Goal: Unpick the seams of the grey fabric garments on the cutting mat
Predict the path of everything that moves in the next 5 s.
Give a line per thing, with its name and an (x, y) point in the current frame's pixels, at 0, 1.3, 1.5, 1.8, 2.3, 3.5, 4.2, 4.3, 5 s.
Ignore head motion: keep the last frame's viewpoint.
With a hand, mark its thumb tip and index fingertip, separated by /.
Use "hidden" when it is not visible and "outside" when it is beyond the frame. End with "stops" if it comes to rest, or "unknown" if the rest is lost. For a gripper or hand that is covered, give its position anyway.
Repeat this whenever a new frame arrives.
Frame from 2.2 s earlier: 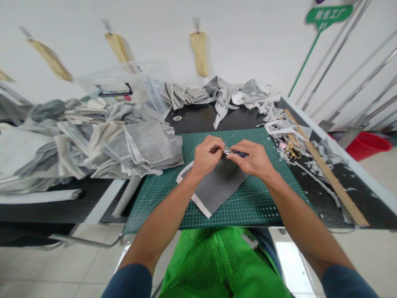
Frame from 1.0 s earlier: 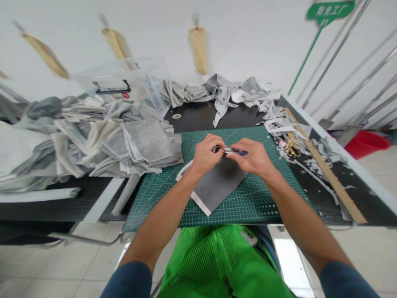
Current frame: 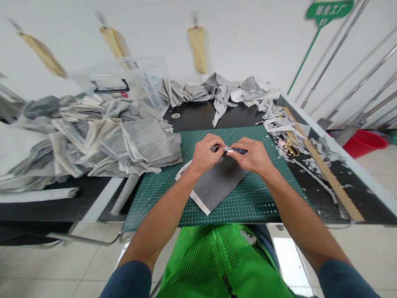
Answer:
dark grey fabric panel with white edge: (217, 180) (215, 178) (214, 176) (214, 176) (215, 176) (218, 174) (223, 175) (225, 174) (229, 169)
dark-handled thread snips: (235, 151) (239, 150) (237, 147) (237, 146) (236, 148) (243, 144) (235, 151) (239, 148) (243, 145)
right hand: (228, 153)/(228, 152) (230, 154)/(231, 142) (231, 152)/(230, 143) (230, 150)/(228, 145) (230, 151)/(227, 148) (234, 143)/(234, 145) (232, 153)/(227, 150) (235, 150)/(231, 149) (236, 147)/(230, 139)

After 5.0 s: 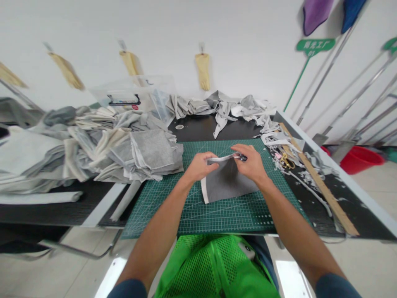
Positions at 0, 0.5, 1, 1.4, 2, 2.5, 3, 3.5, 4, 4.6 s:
left hand: (218, 165)/(219, 163) (223, 164)/(220, 158) (216, 158)/(216, 151) (218, 158)/(216, 151) (219, 159)/(217, 151) (218, 158)/(216, 152) (219, 158)/(216, 153) (220, 158)/(217, 153) (226, 165)/(218, 155) (221, 158)/(221, 158)
right hand: (235, 158)/(229, 150) (229, 157)/(228, 158) (232, 155)/(232, 151) (228, 157)/(227, 155) (228, 158)/(227, 156) (232, 155)/(230, 154) (230, 158)/(228, 156) (231, 157)/(230, 157) (223, 164)/(224, 155) (229, 157)/(232, 150)

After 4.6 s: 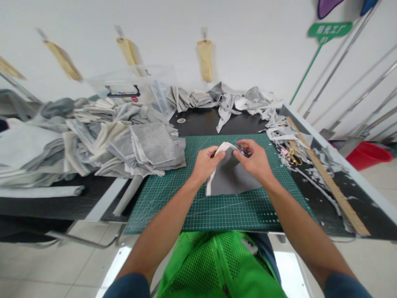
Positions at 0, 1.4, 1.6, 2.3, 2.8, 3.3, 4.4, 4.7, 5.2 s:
dark-handled thread snips: (244, 150) (240, 153) (239, 153) (244, 152) (240, 155) (247, 151) (243, 158) (254, 151) (256, 150)
right hand: (234, 153)/(238, 145) (235, 154)/(233, 148) (234, 154)/(233, 149) (238, 152)/(237, 148) (234, 155)/(232, 150) (238, 151)/(240, 146) (231, 156)/(231, 156) (243, 148)/(243, 153) (245, 144)/(246, 151)

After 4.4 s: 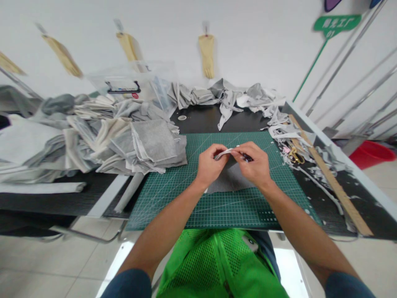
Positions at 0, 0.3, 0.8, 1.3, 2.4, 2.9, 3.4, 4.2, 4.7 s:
dark-handled thread snips: (245, 156) (257, 149) (258, 147) (235, 154) (238, 153) (242, 153) (244, 153) (247, 155) (254, 148)
left hand: (228, 155)/(227, 152) (229, 155)/(227, 151) (229, 152)/(231, 150) (224, 147)/(225, 144) (229, 149)/(228, 145) (230, 151)/(219, 139) (227, 149)/(218, 139) (226, 149)/(218, 141) (224, 148)/(216, 141)
right hand: (233, 154)/(233, 154) (246, 145)/(245, 151) (248, 142)/(248, 149) (231, 156)/(228, 150) (233, 154)/(228, 147) (234, 152)/(231, 147) unknown

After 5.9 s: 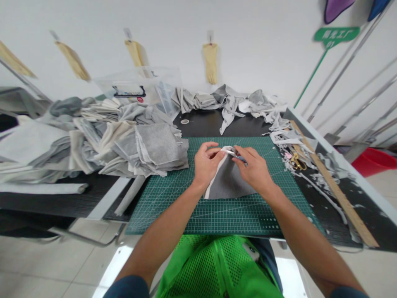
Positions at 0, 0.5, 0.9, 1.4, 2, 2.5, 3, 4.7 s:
dark grey fabric panel with white edge: (228, 176) (228, 177) (229, 178) (230, 178) (234, 173) (223, 170) (228, 173) (150, 131)
dark-handled thread snips: (237, 156) (237, 156) (236, 156) (238, 158) (259, 151) (255, 156) (245, 162) (172, 140)
left hand: (226, 152)/(217, 146) (230, 155)/(220, 147) (231, 155)/(221, 146) (232, 155)/(221, 146) (216, 150)/(213, 144) (198, 148)/(197, 141) (214, 147)/(209, 140) (156, 142)/(151, 134)
right hand: (235, 159)/(233, 148) (234, 159)/(231, 147) (235, 159)/(231, 149) (236, 158)/(230, 153) (251, 149)/(251, 148) (252, 161)/(250, 156) (243, 165)/(242, 166) (167, 141)/(164, 138)

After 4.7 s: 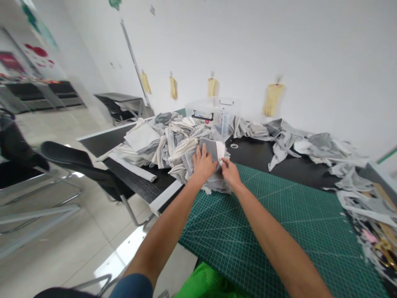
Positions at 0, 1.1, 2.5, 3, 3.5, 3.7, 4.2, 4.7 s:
dark grey fabric panel with white edge: (213, 151) (220, 160) stops
dark-handled thread snips: (225, 163) hidden (285, 202) (287, 206) (293, 203) (295, 202) (286, 204) (310, 204)
light grey fabric garment piece: (281, 149) (283, 147) (268, 191) (268, 191) (278, 192) (275, 189) (275, 188) (284, 189)
left hand: (214, 162)/(212, 154) (273, 169)/(275, 168) (274, 186)/(262, 195) (264, 192)/(264, 188) (260, 199)/(260, 193) (261, 202)/(261, 195) (265, 199)/(273, 186) (261, 197)/(262, 187)

